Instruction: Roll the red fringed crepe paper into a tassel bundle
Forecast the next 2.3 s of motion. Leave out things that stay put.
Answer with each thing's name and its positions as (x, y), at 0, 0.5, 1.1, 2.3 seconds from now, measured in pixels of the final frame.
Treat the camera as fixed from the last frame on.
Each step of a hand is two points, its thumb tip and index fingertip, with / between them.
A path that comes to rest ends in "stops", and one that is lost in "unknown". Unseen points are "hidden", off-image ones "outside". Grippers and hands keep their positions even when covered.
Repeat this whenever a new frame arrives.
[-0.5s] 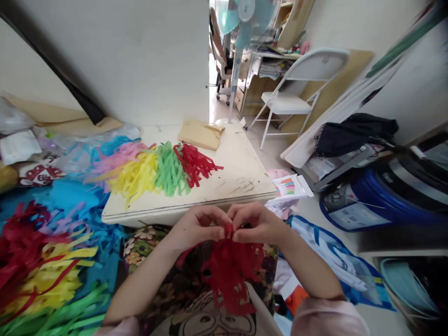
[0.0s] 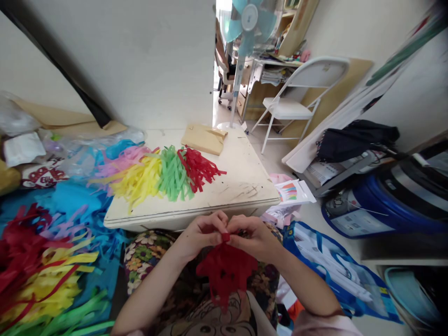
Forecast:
red fringed crepe paper tassel: (225, 267) (224, 259) (225, 253) (252, 300)
left hand: (226, 237)/(224, 237) (217, 226)/(216, 226) (219, 221)/(218, 221) (221, 281)/(217, 277)
right hand: (225, 238)/(224, 241) (219, 229)/(218, 231) (221, 222)/(219, 224) (233, 276)/(231, 282)

